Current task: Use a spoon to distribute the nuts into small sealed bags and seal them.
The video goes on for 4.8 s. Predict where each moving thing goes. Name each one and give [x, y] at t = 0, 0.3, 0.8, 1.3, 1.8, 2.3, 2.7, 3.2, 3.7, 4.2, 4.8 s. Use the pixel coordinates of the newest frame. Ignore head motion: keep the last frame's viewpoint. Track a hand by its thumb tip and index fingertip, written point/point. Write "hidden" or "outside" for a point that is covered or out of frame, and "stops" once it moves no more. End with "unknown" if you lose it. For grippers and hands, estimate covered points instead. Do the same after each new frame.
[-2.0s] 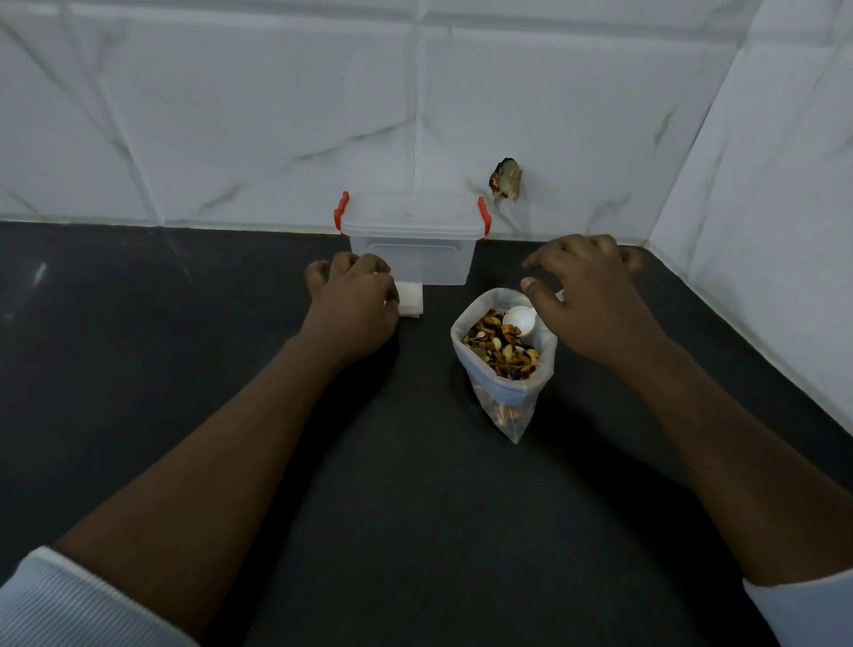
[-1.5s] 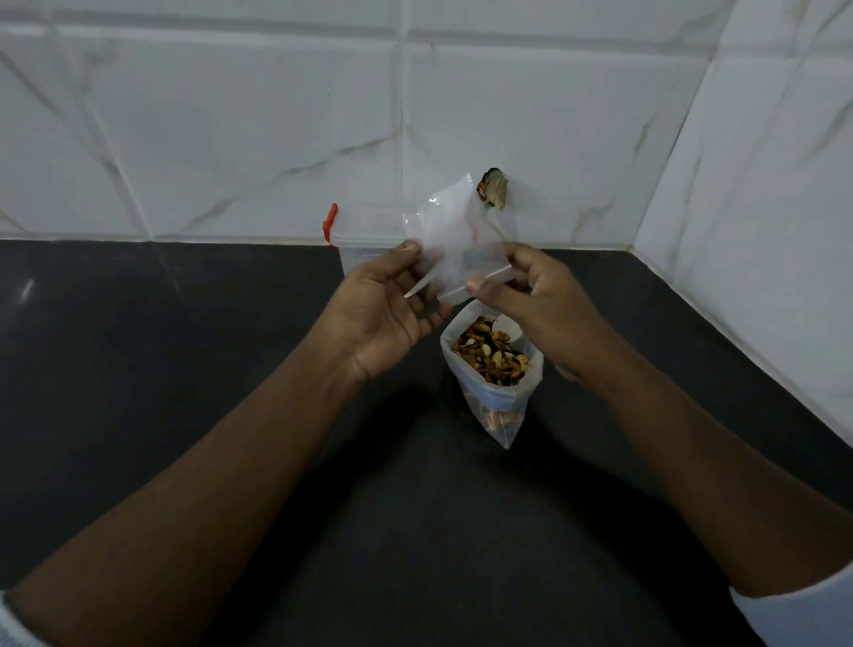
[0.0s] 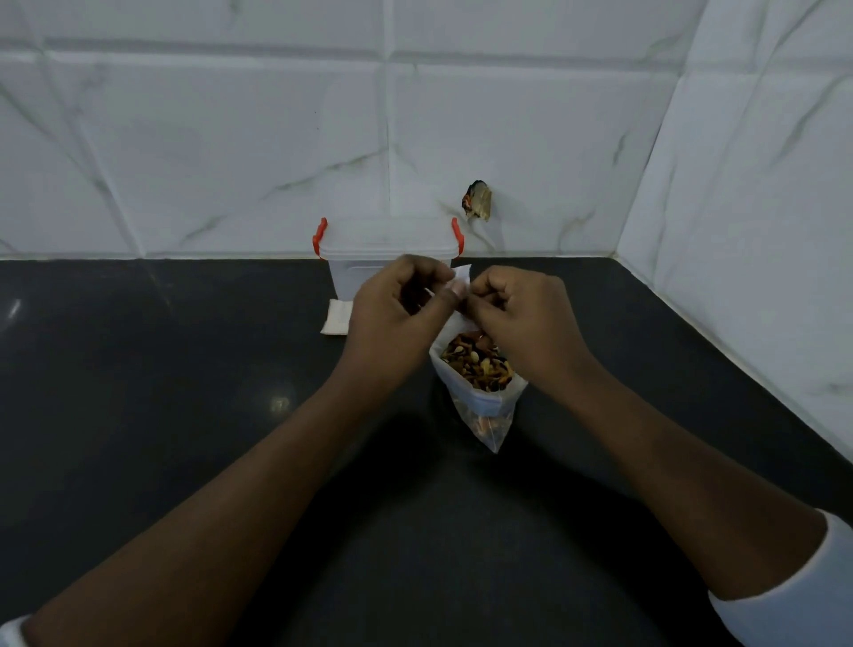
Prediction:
small clear zip bag: [454, 288] [439, 305] [439, 301] [442, 302] [442, 300] [445, 302] [446, 296] [449, 293] [426, 314] [441, 293] [450, 277]
left hand: [451, 285]/[449, 276] [441, 291]/[433, 280] [430, 294]/[428, 278] [435, 296]/[426, 273] [441, 302]/[428, 275] [438, 307]/[411, 279] [440, 298]/[407, 269] [453, 297]/[416, 256] [394, 290]/[397, 286] [406, 303]/[396, 280] [392, 292]/[385, 263]
right hand: [464, 293]/[466, 307] [451, 305]/[441, 295] [447, 306]/[445, 292] [454, 300]/[452, 304] [449, 310]/[451, 303] [461, 299]/[461, 315] [486, 298]/[472, 286] [467, 302]/[452, 299] [461, 315]/[448, 295] [473, 297]/[469, 280] [483, 289]/[479, 270]

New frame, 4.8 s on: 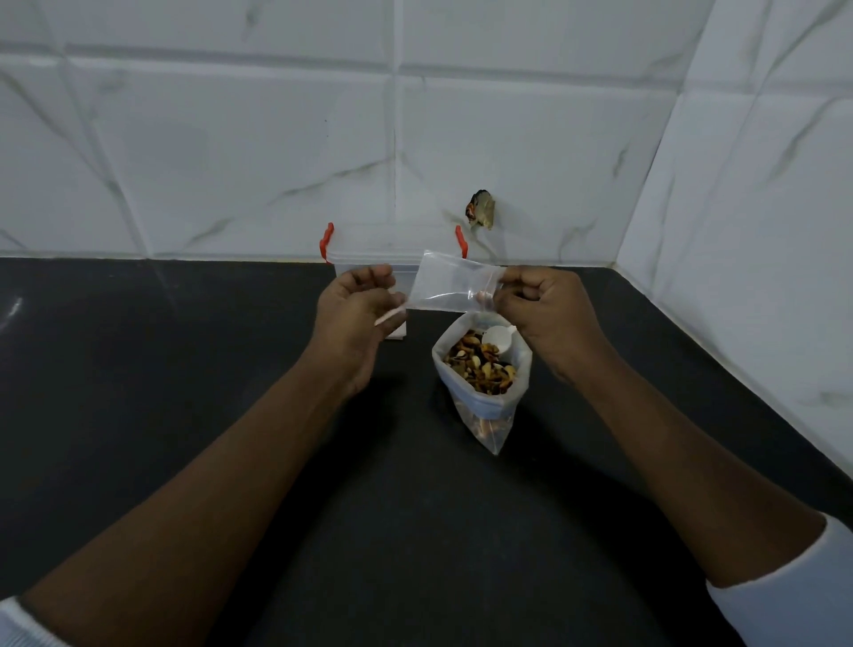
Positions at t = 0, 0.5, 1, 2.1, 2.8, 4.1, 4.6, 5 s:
small clear zip bag: [454, 283] [443, 318] [430, 317] [433, 325] [428, 321] [429, 320] [433, 327] [430, 330]
white plastic spoon: [503, 336] [503, 336] [503, 336] [498, 305] [478, 294] [512, 324] [461, 308] [454, 315]
left hand: [397, 296]/[391, 267] [455, 329]/[449, 292] [452, 329]/[436, 304] [471, 341]/[450, 312] [457, 328]/[443, 306] [453, 326]/[442, 299] [461, 336]/[444, 303] [456, 337]/[442, 306]
right hand: [486, 295]/[482, 276] [452, 316]/[445, 305] [519, 289]/[515, 265] [528, 299]/[516, 300] [515, 295]/[499, 283] [537, 316]/[525, 322] [494, 308]/[482, 303] [493, 318]/[475, 306]

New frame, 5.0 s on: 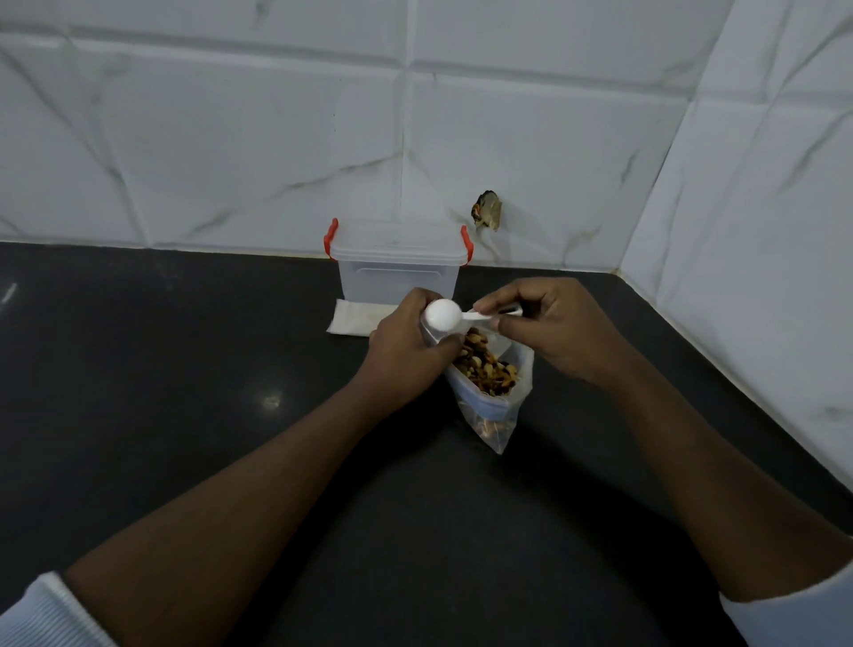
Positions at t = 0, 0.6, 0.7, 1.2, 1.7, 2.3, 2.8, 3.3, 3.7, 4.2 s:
white plastic spoon: [461, 316] [500, 331] [495, 328] [502, 338] [513, 320] [471, 313] [486, 297] [497, 334] [497, 338] [503, 332]
right hand: [498, 321]/[481, 308] [519, 328]/[502, 327] [513, 331]/[496, 327] [517, 326]/[502, 334] [540, 310]/[526, 312] [505, 304]/[489, 303] [521, 300]/[501, 294] [513, 333]/[496, 334] [514, 325]/[502, 331] [530, 324]/[513, 327]

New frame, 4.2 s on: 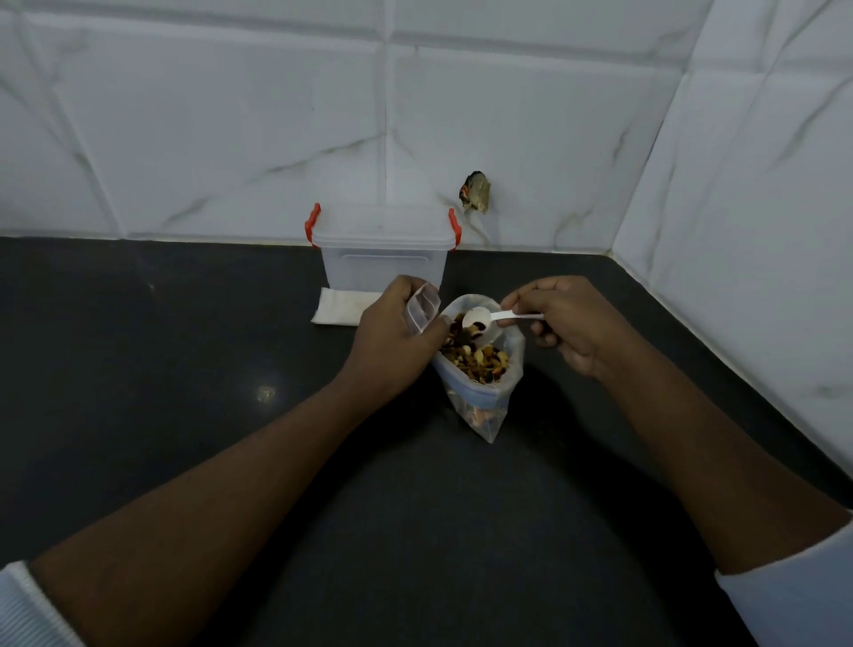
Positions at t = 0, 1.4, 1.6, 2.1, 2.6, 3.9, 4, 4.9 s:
right hand: [521, 309]/[503, 313] [520, 319]/[499, 322] [516, 311]/[500, 315] [507, 319]/[491, 328] [525, 309]/[511, 311] [510, 319]/[493, 323] [510, 312]/[491, 315] [519, 311]/[504, 311]

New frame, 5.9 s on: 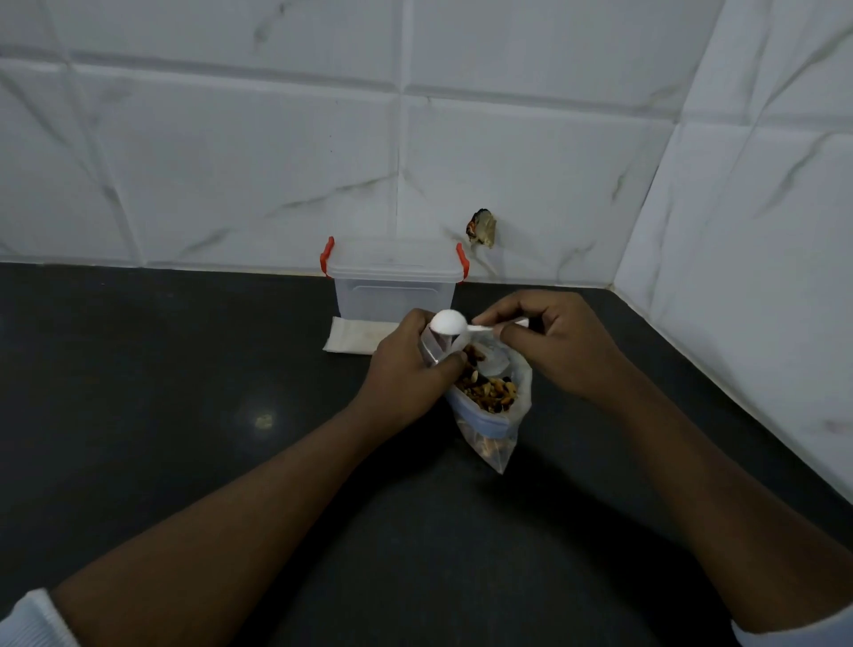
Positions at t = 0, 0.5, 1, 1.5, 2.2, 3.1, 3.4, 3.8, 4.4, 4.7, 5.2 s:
white plastic spoon: [468, 326] [504, 350] [502, 357] [500, 322] [461, 334] [497, 354] [496, 353] [489, 348] [487, 347] [486, 348] [494, 355]
left hand: [461, 354]/[448, 328] [469, 327]/[445, 321] [455, 355]/[449, 325] [461, 352]/[453, 327] [461, 355]/[447, 328] [451, 348]/[442, 321] stops
right hand: [504, 327]/[481, 322] [526, 346]/[504, 347] [524, 344]/[509, 351] [531, 321]/[517, 317] [497, 338]/[475, 328] [510, 353]/[495, 354] [512, 352]/[495, 354] [503, 351]/[487, 350] [503, 351]/[485, 349] [504, 353]/[485, 351] [507, 350]/[494, 358]

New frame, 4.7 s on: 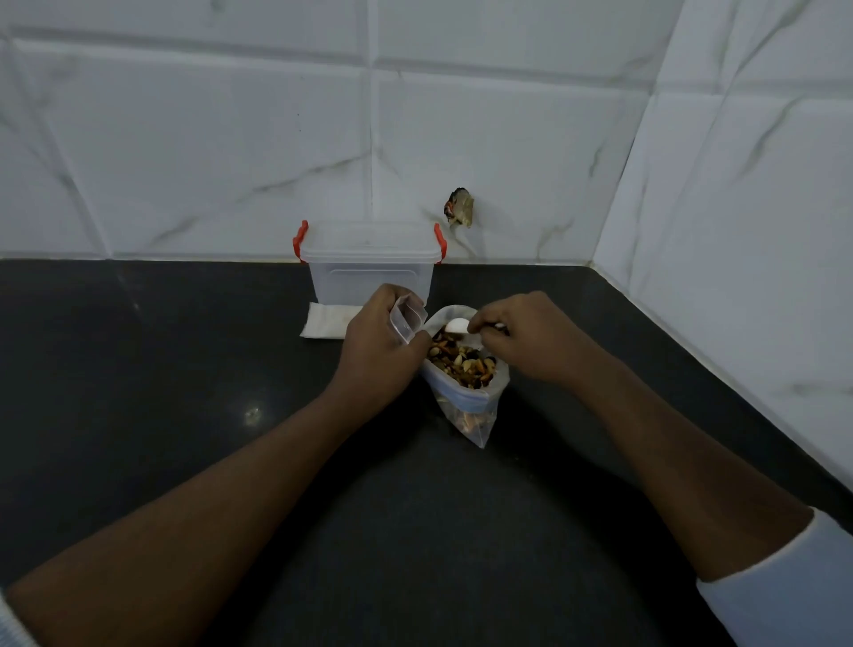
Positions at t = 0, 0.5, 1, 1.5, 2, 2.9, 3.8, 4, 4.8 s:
white plastic spoon: [465, 327] [473, 334] [473, 335] [486, 324] [472, 336] [444, 307] [476, 329] [475, 336] [476, 313]
right hand: [483, 331]/[464, 330] [486, 328]/[473, 337] [485, 321]/[473, 328] [506, 307]/[493, 314] [490, 324]/[474, 332] [477, 306]/[463, 303] [494, 326]/[477, 329] [490, 333]/[476, 338] [500, 309]/[486, 308]

